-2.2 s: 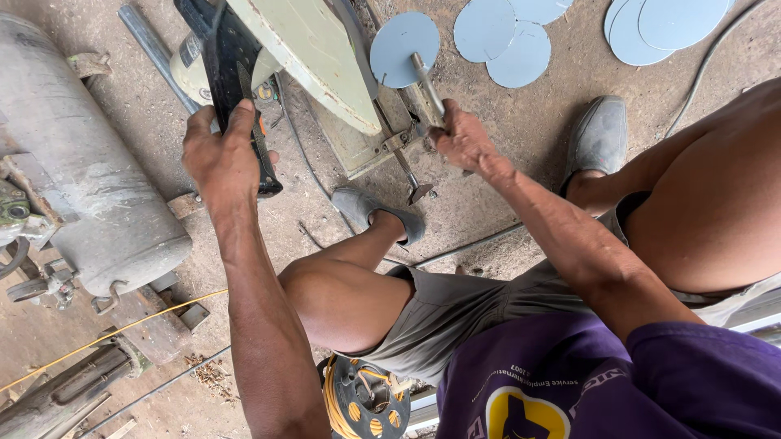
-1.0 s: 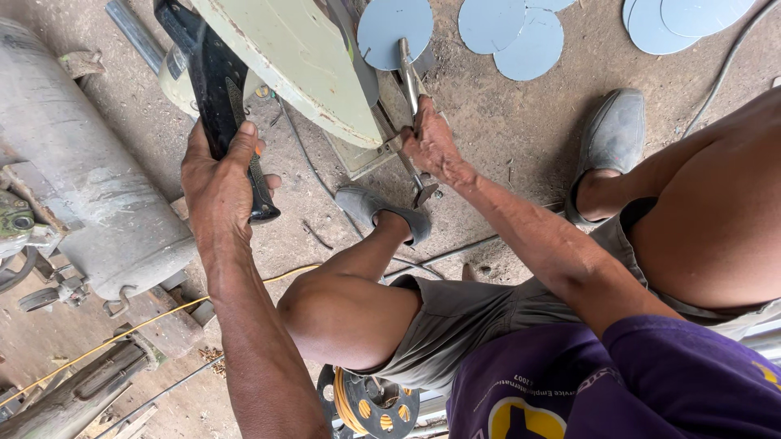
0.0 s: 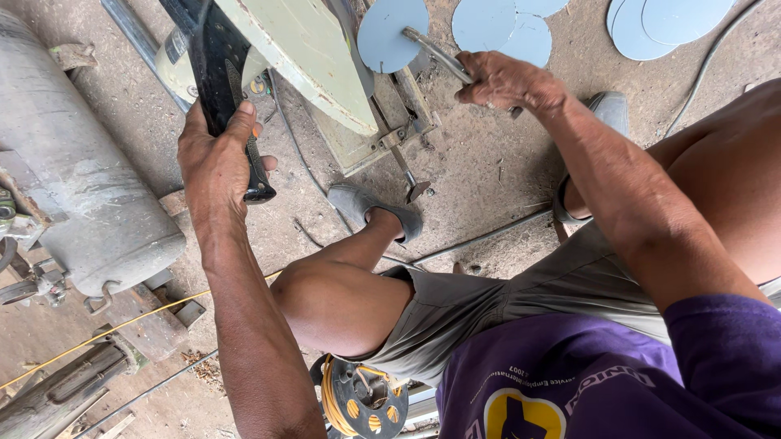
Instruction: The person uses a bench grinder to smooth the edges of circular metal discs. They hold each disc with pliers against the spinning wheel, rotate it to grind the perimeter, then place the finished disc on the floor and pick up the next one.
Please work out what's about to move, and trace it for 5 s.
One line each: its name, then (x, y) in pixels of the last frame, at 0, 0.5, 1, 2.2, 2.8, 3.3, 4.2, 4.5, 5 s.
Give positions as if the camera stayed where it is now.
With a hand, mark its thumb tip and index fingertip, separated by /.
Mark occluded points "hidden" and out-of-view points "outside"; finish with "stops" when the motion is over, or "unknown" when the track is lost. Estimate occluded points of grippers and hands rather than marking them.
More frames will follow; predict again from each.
light blue metal disc: (393, 34) (414, 24) (399, 38) (385, 21) (381, 15) (382, 18) (399, 50) (392, 19) (369, 24)
silver locking pliers: (454, 66) (445, 91) (393, 109) (387, 94) (403, 88) (426, 79) (476, 59) (416, 88) (394, 89)
pale green chop saw with black handle: (266, 59) (264, 60) (252, 51) (230, 35) (223, 33) (224, 35) (234, 43) stops
left hand: (249, 105)/(237, 95) (249, 106)/(235, 92) (224, 86)/(222, 81) (184, 52)/(188, 58) (181, 53)/(183, 58) (180, 58)/(186, 60) (192, 68)/(198, 70) (196, 68)/(200, 70) (199, 70)/(203, 72)
right hand: (459, 98)/(458, 87) (433, 110)/(443, 101) (374, 135)/(393, 126) (375, 125)/(385, 111) (395, 123)/(399, 109) (416, 111)/(424, 104) (478, 96)/(487, 83) (408, 120)/(428, 105) (401, 125)/(413, 102)

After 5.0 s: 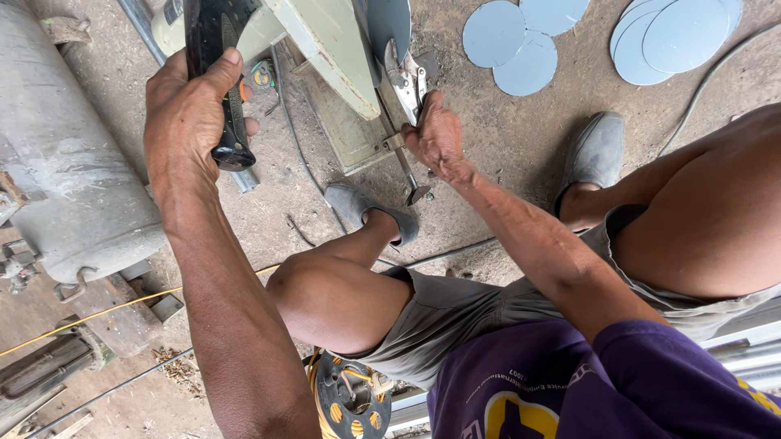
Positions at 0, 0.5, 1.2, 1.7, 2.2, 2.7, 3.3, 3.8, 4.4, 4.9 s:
light blue metal disc: (389, 27) (388, 35) (417, 83) (411, 42) (396, 47) (399, 57) (401, 75) (404, 38) (395, 64) (406, 79)
silver locking pliers: (408, 93) (437, 91) (480, 85) (424, 100) (398, 106) (420, 116) (449, 127) (436, 120) (438, 131) (450, 127)
right hand: (411, 129)/(426, 108) (456, 120)/(462, 92) (517, 89)/(510, 66) (421, 107)/(414, 113) (384, 123)/(396, 112) (431, 104)/(407, 124) (443, 152)/(443, 139) (427, 147)/(428, 137) (427, 157)/(434, 148) (441, 150)/(447, 140)

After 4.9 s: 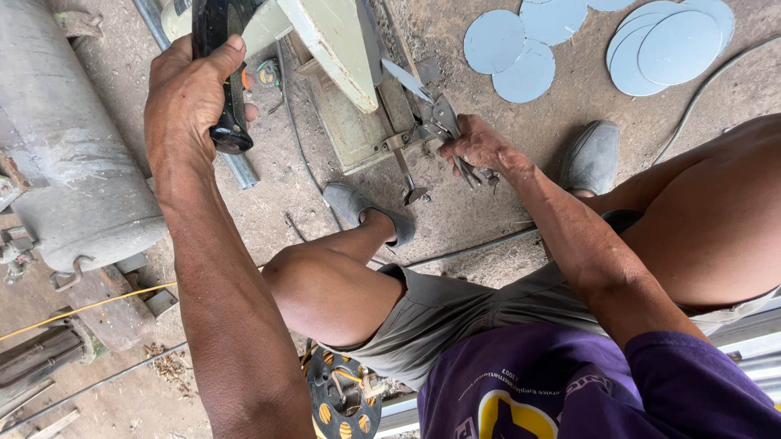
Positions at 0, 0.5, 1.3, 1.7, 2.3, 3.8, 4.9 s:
light blue metal disc: (406, 80) (431, 49) (400, 72) (414, 40) (411, 38) (410, 31) (452, 1)
silver locking pliers: (448, 129) (465, 127) (445, 127) (428, 97) (438, 88) (448, 83) (456, 81)
right hand: (439, 151)/(445, 142) (458, 144)/(463, 137) (438, 149)/(443, 136) (425, 132)/(430, 100) (444, 87)/(439, 110) (449, 112)/(442, 81) (441, 105)/(450, 91)

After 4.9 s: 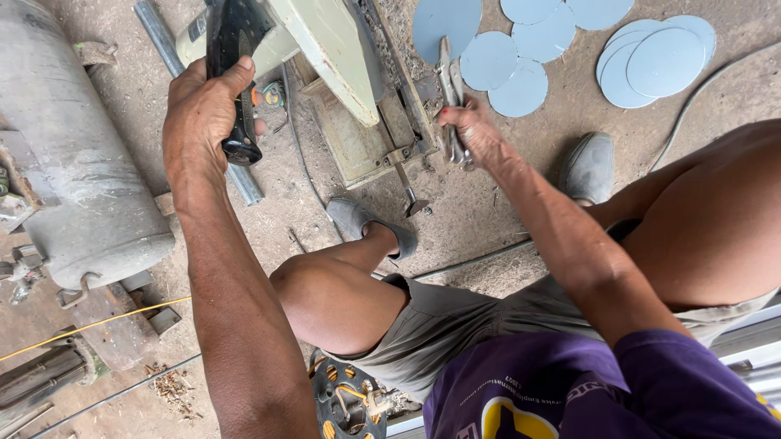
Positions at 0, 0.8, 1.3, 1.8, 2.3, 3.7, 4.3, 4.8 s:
light blue metal disc: (447, 24) (406, 55) (415, 56) (416, 50) (406, 49) (407, 60) (385, 46) (394, 67)
silver locking pliers: (453, 98) (445, 115) (465, 101) (433, 108) (409, 107) (467, 91) (407, 114) (441, 119)
pale green chop saw with black handle: (281, 41) (286, 48) (285, 45) (286, 43) (284, 46) (283, 45) (280, 48) (278, 57)
right hand: (439, 120)/(448, 107) (438, 125)/(433, 127) (461, 126)/(463, 119) (444, 103)/(433, 100) (399, 131)/(413, 124) (473, 117)/(479, 112) (410, 151)/(420, 130) (452, 146)/(452, 126)

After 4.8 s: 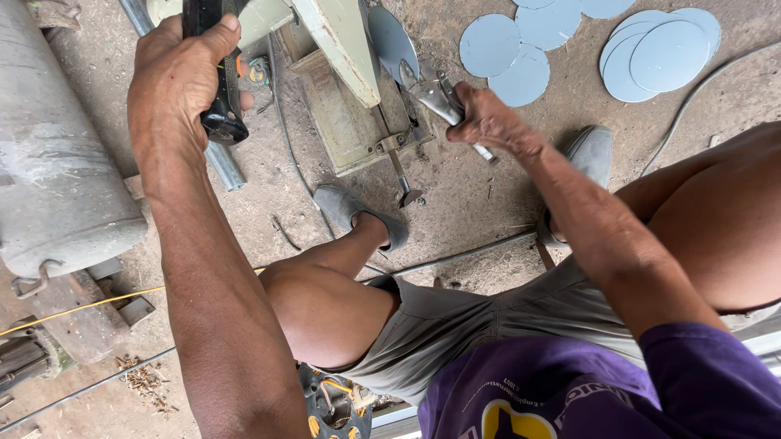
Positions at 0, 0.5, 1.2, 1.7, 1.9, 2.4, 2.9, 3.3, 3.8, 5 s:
light blue metal disc: (393, 45) (430, 33) (431, 40) (397, 44) (392, 51) (404, 54) (390, 54) (392, 59) (436, 26) (416, 30)
silver locking pliers: (441, 105) (489, 82) (450, 100) (411, 101) (414, 110) (443, 124) (425, 123) (437, 121) (445, 108) (475, 75)
pale green chop saw with black handle: (266, 19) (263, 24) (269, 10) (281, 5) (280, 8) (277, 6) (272, 10) stops
right hand: (451, 134)/(452, 112) (496, 108)/(502, 103) (454, 89)/(440, 92) (408, 96)/(412, 103) (419, 100)/(414, 121) (433, 151)/(431, 135) (413, 154)/(414, 139) (424, 146)/(432, 136) (432, 134)/(437, 110) (467, 98)/(459, 82)

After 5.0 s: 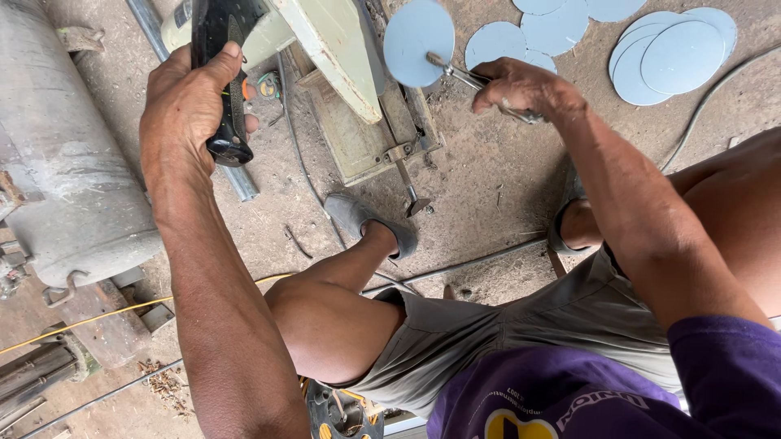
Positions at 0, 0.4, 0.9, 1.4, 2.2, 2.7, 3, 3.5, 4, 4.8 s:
light blue metal disc: (419, 43) (404, 30) (406, 43) (420, 69) (409, 58) (434, 56) (456, 24) (482, 118) (442, 160) (483, 138)
silver locking pliers: (478, 84) (443, 82) (477, 62) (490, 59) (431, 116) (465, 144) (505, 148) (550, 227) (526, 215) (538, 209)
pale green chop saw with black handle: (272, 37) (271, 39) (280, 40) (276, 43) (280, 38) (269, 38) (251, 19) (218, 84) stops
left hand: (234, 50)/(234, 49) (232, 51)/(235, 53) (232, 49)/(231, 47) (231, 50)/(233, 50) (233, 47)/(234, 51) (231, 44)/(233, 49) (199, 11)/(172, 29) (367, 118)/(363, 85) (383, 147)/(379, 122) (396, 134)/(392, 105)
right hand: (470, 108)/(463, 91) (437, 104)/(437, 75) (479, 88)/(473, 60) (497, 86)/(484, 56) (426, 115)/(426, 115) (453, 160)/(451, 142) (509, 178)/(489, 156) (560, 265)/(535, 226) (515, 250)/(505, 205) (515, 234)/(526, 194)

